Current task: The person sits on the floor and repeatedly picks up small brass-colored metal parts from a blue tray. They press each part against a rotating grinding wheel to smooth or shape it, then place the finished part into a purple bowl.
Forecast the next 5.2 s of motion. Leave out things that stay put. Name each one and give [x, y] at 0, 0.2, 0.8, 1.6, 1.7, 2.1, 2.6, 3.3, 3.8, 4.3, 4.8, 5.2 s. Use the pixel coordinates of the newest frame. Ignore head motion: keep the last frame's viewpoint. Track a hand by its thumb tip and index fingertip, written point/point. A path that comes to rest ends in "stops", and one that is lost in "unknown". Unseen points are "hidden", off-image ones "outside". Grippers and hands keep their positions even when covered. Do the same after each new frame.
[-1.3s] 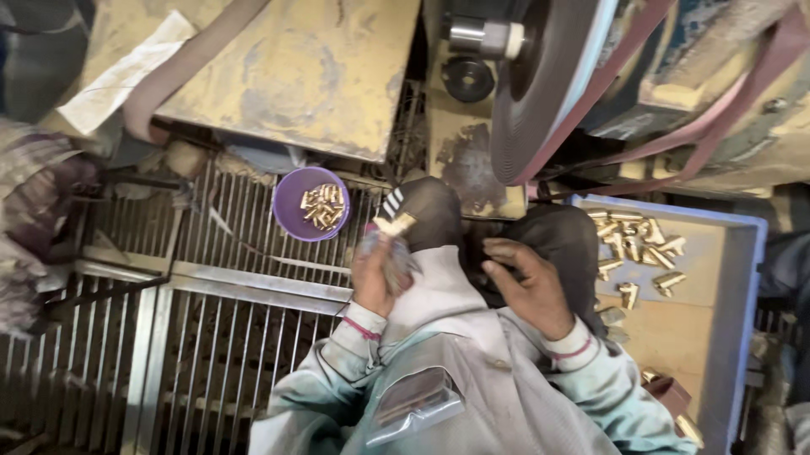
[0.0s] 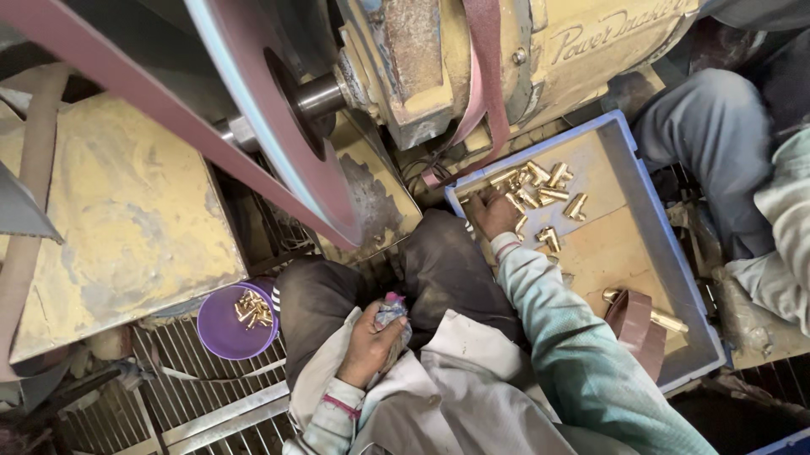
brass tee fitting: hidden hidden [460, 267] [384, 278] [381, 270] [374, 252] [373, 249] [372, 256] [375, 248] [391, 297] [395, 299] [381, 273]
blue-grey and pink rag: [392, 318] [393, 317] [373, 321] [366, 294] [362, 283] [356, 263] [353, 263] [350, 265] [348, 258] [365, 306] [363, 303] [356, 273]
left hand: [404, 319]/[402, 312] [406, 322]/[402, 312] [381, 319]/[379, 305] [374, 288]/[368, 274] [369, 280]/[364, 265] [365, 257]/[359, 250] [363, 254]/[356, 247] [358, 254]/[352, 247] [360, 252]/[354, 246] [386, 314]/[369, 289] [378, 306]/[373, 292] [366, 272]/[359, 259]
right hand: [472, 197]/[481, 200] [483, 194]/[493, 197] [462, 278]/[459, 247] [396, 281]/[381, 265] [394, 270]/[379, 256] [384, 249]/[369, 238] [375, 252]/[372, 240] [372, 248]/[371, 245] [376, 231]/[372, 247] [395, 302]/[387, 284] [408, 300]/[392, 281] [393, 272]/[373, 260]

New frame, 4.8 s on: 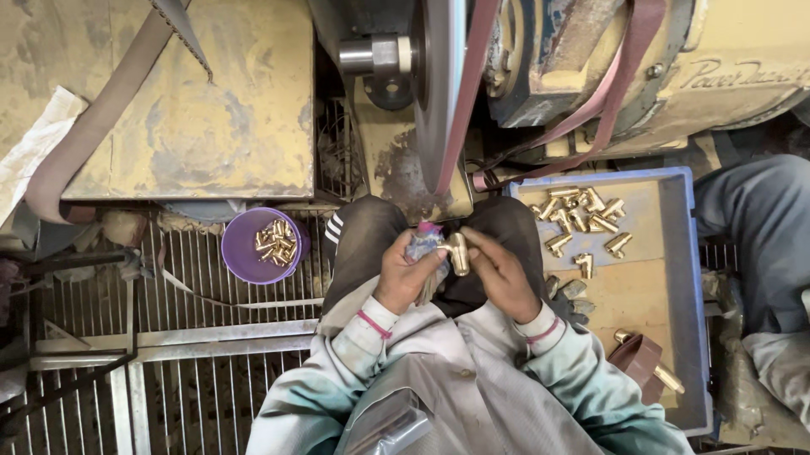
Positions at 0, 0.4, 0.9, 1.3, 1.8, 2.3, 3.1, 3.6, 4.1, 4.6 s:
brass tee fitting: [457, 253] [450, 226] [440, 212] [434, 210] [437, 213] [460, 244] [412, 334] [364, 342] [317, 314] hidden
blue-grey and pink rag: [425, 248] [422, 221] [415, 216] [411, 216] [412, 214] [423, 235] [369, 330] [318, 364] [297, 325] [257, 312]
left hand: [440, 254]/[437, 241] [434, 223]/[427, 211] [427, 213]/[422, 203] [425, 213]/[419, 205] [424, 209]/[418, 204] [434, 245]/[424, 220] [401, 355]/[382, 311] [353, 369]/[321, 335] [314, 324]/[308, 304] [255, 306]/[252, 295]
right hand: [471, 256]/[459, 235] [462, 228]/[453, 208] [445, 215]/[444, 197] [436, 211]/[438, 196] [442, 194]/[436, 197] [473, 246]/[479, 232] [420, 347]/[427, 323] [390, 342]/[380, 306] [337, 327]/[325, 303] [391, 334]/[383, 315]

